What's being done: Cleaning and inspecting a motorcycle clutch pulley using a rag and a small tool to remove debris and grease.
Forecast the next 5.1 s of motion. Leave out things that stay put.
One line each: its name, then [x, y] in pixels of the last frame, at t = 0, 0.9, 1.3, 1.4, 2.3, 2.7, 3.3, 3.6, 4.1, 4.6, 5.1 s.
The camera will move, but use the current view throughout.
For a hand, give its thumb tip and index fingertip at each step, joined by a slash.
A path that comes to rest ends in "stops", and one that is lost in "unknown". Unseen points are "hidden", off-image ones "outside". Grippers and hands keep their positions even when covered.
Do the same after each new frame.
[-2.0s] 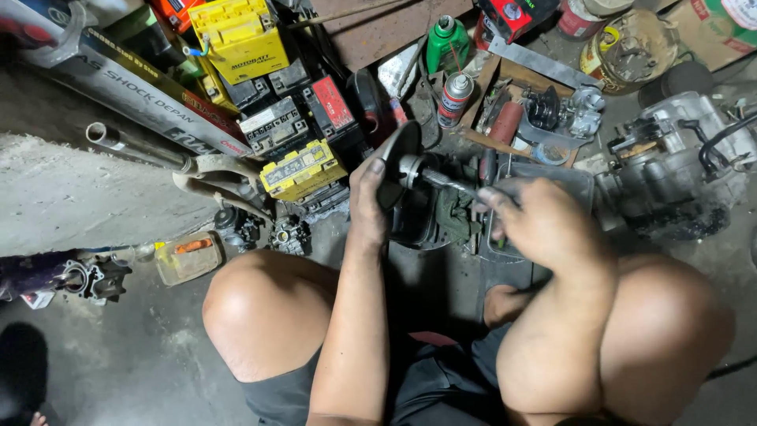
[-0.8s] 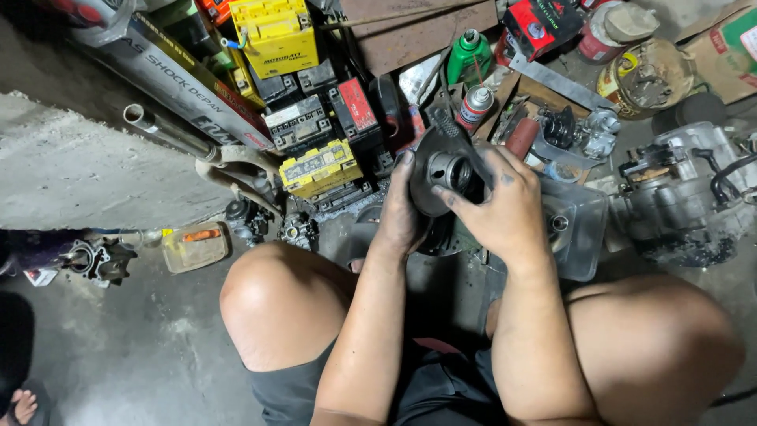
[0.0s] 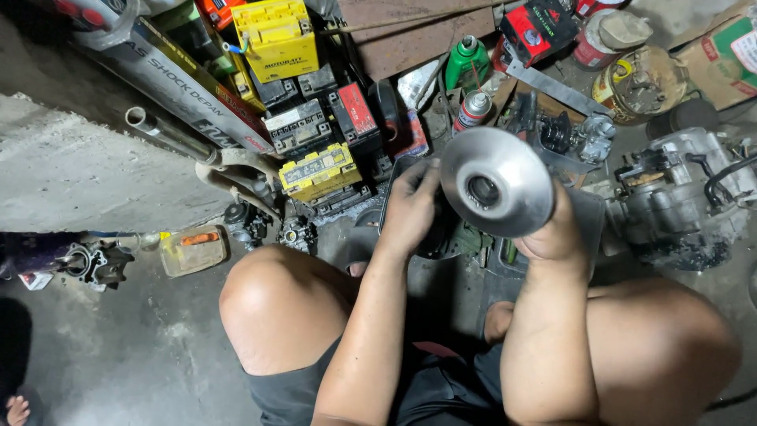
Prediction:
round metal clutch pulley half: [494, 183] [472, 207] [460, 180] [454, 178] [393, 157] [400, 156] [416, 157] [425, 160] [428, 162] [422, 160] [422, 159]
small dark cleaning toothbrush: hidden [514, 139] [529, 141] [521, 149] [452, 193] [452, 190] [461, 186] stops
left hand: [437, 163]/[449, 162] [430, 161]/[460, 171] [424, 157]/[446, 172] [418, 156]/[442, 166] [346, 151]/[369, 145] [367, 156]/[385, 136] [387, 158]/[399, 135] [408, 163]/[412, 137] [409, 168]/[413, 141] [407, 165]/[405, 139] [409, 166]/[407, 144]
right hand: [493, 212]/[504, 177] [487, 151]/[489, 173] [518, 155]/[506, 174] [495, 173]/[495, 176] [458, 199]/[471, 200] [459, 197]/[472, 197] [484, 194]/[480, 186] [474, 189]/[472, 182] [484, 204]/[478, 198] [478, 192]/[475, 183] [473, 192]/[473, 181]

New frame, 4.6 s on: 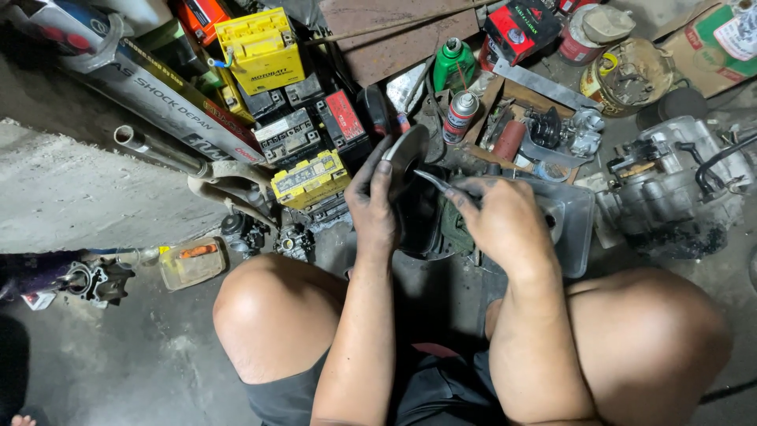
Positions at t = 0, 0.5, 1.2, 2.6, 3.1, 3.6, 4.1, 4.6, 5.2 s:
round metal clutch pulley half: [406, 161] [406, 161] [406, 169] [428, 161] [390, 167] [392, 166] [385, 168] [412, 183] [422, 188]
small dark cleaning toothbrush: [440, 185] [444, 186] [453, 182] [477, 129] [468, 175] [478, 173] [492, 171] [460, 190] [474, 186]
left hand: [391, 167]/[388, 141] [393, 168]/[392, 146] [391, 155]/[393, 150] [390, 164]/[415, 158] [341, 149]/[369, 144] [344, 157]/[367, 146] [339, 155]/[374, 136] [390, 156]/[401, 168] [403, 157]/[412, 172]
right hand: [462, 190]/[459, 181] [457, 190]/[457, 180] [466, 194]/[468, 181] [462, 156]/[456, 167] [481, 183]/[482, 190] [452, 196]/[454, 185] [518, 192]/[519, 181] [477, 200]/[474, 187] [496, 191]/[496, 178]

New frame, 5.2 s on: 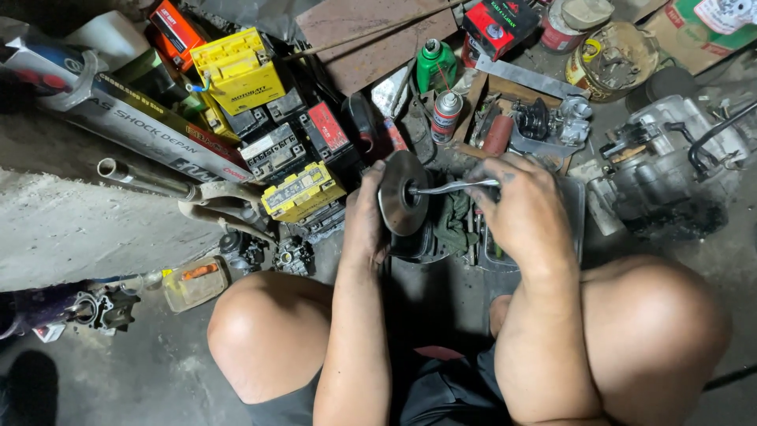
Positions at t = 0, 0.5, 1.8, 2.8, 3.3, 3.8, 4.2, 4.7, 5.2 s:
round metal clutch pulley half: [405, 193] [405, 193] [410, 197] [387, 185] [394, 192] [412, 193] [370, 174] [381, 171] [384, 171]
small dark cleaning toothbrush: [453, 187] [446, 182] [446, 187] [471, 148] [440, 162] [446, 155] [450, 174] [424, 189] [422, 191]
left hand: [381, 164]/[394, 178] [378, 159]/[393, 172] [383, 159]/[397, 173] [338, 181]/[362, 167] [337, 185]/[372, 163] [371, 175]/[399, 167] [320, 179]/[351, 154] [348, 179]/[367, 149] [353, 189]/[367, 149]
right hand: [476, 189]/[475, 177] [468, 183]/[468, 174] [463, 187]/[465, 181] [502, 167]/[502, 159] [441, 183]/[443, 189] [440, 176]/[450, 151] [485, 175]/[477, 166] [443, 197]/[440, 189] [441, 201]/[437, 193]

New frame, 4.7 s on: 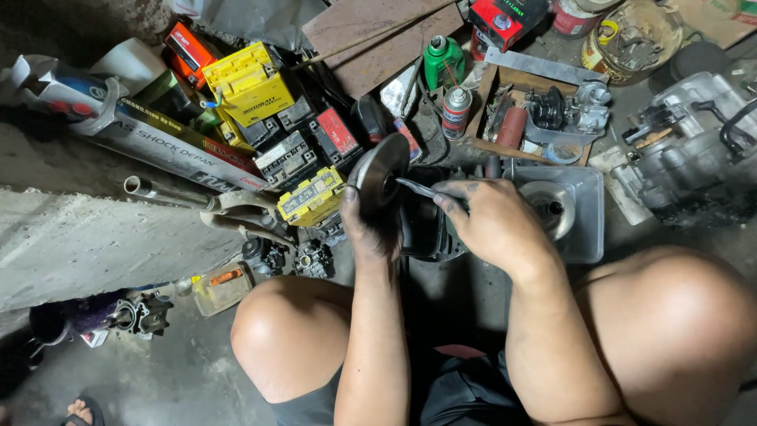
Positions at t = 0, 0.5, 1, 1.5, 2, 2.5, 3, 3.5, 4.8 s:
round metal clutch pulley half: [382, 176] [386, 176] [382, 174] [385, 174] [378, 172] [387, 166] [396, 164] [410, 170] [367, 172]
small dark cleaning toothbrush: [426, 192] [423, 194] [424, 182] [435, 174] [459, 177] hidden hidden hidden [427, 181]
left hand: [349, 186]/[368, 155] [355, 195]/[368, 155] [355, 190]/[363, 159] [365, 180]/[367, 159] [356, 174]/[367, 156] [328, 173]/[366, 151] [336, 159]/[384, 151] [358, 161]/[395, 146] [314, 176]/[349, 159]
right hand: [444, 200]/[443, 191] [442, 203]/[439, 195] [444, 188]/[443, 180] [459, 179]/[460, 167] [489, 183]/[493, 174] [473, 221]/[477, 219] [453, 226]/[467, 216] [473, 222]/[482, 215] [443, 201]/[434, 202]

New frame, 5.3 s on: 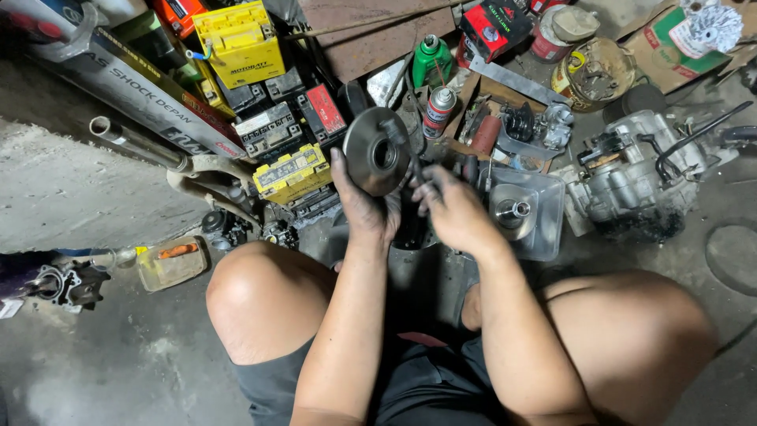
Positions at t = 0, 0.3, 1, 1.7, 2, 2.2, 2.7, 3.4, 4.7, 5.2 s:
round metal clutch pulley half: [377, 151] [383, 153] [392, 153] [387, 151] [393, 149] [388, 145] [383, 144] [370, 142] [366, 145] [380, 150]
small dark cleaning toothbrush: [414, 162] [426, 151] [407, 155] [426, 162] [425, 159] [435, 154] [407, 195] [414, 187] [427, 171] [426, 161]
left hand: [335, 148]/[365, 141] [342, 142]/[370, 139] [364, 139]/[386, 145] [356, 135]/[373, 137] [363, 137]/[380, 138] [352, 131]/[375, 133] [338, 138]/[367, 128] [325, 142]/[352, 130] [315, 149]/[345, 132] [329, 147]/[357, 136]
right hand: [426, 188]/[417, 181] [431, 180]/[425, 175] [418, 184]/[409, 177] [432, 193]/[436, 179] [430, 194]/[427, 186] [434, 192]/[434, 181] [440, 206]/[422, 188] [431, 206]/[419, 189] [440, 196]/[433, 186] [439, 190]/[430, 182]

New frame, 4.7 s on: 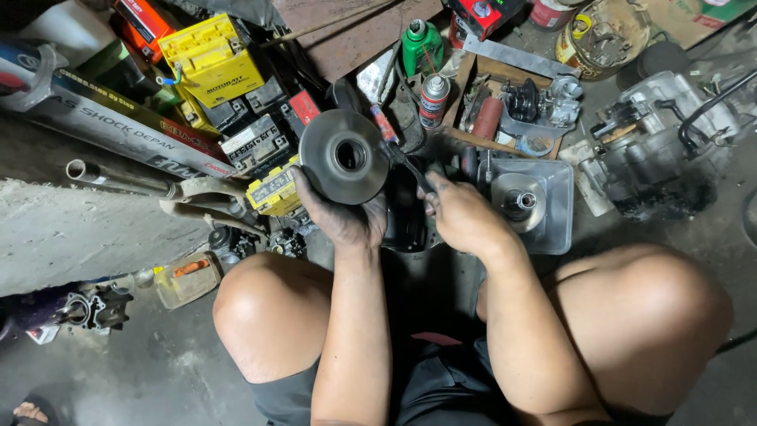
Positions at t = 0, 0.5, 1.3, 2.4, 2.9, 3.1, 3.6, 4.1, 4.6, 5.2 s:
round metal clutch pulley half: [344, 156] [359, 159] [371, 162] [393, 172] [393, 167] [385, 163] [363, 172] [356, 175] [355, 172] [343, 175]
small dark cleaning toothbrush: [415, 173] [412, 164] [431, 150] [451, 130] [463, 142] [424, 159] [406, 185] [416, 187] [415, 200] [405, 207]
left hand: [289, 168]/[321, 144] [303, 164]/[333, 147] [323, 168]/[347, 150] [346, 156]/[385, 144] [330, 148]/[365, 140] [370, 152]/[359, 138] [326, 163]/[355, 146] [307, 167]/[345, 149] [306, 171]/[340, 135] [287, 178]/[323, 138]
right hand: [430, 199]/[424, 186] [427, 193]/[419, 184] [444, 185]/[433, 175] [438, 166]/[441, 152] [425, 172]/[431, 168] [402, 185]/[408, 180] [427, 189]/[418, 190] [453, 193]/[450, 188] [434, 206]/[429, 208] [422, 209]/[416, 214]

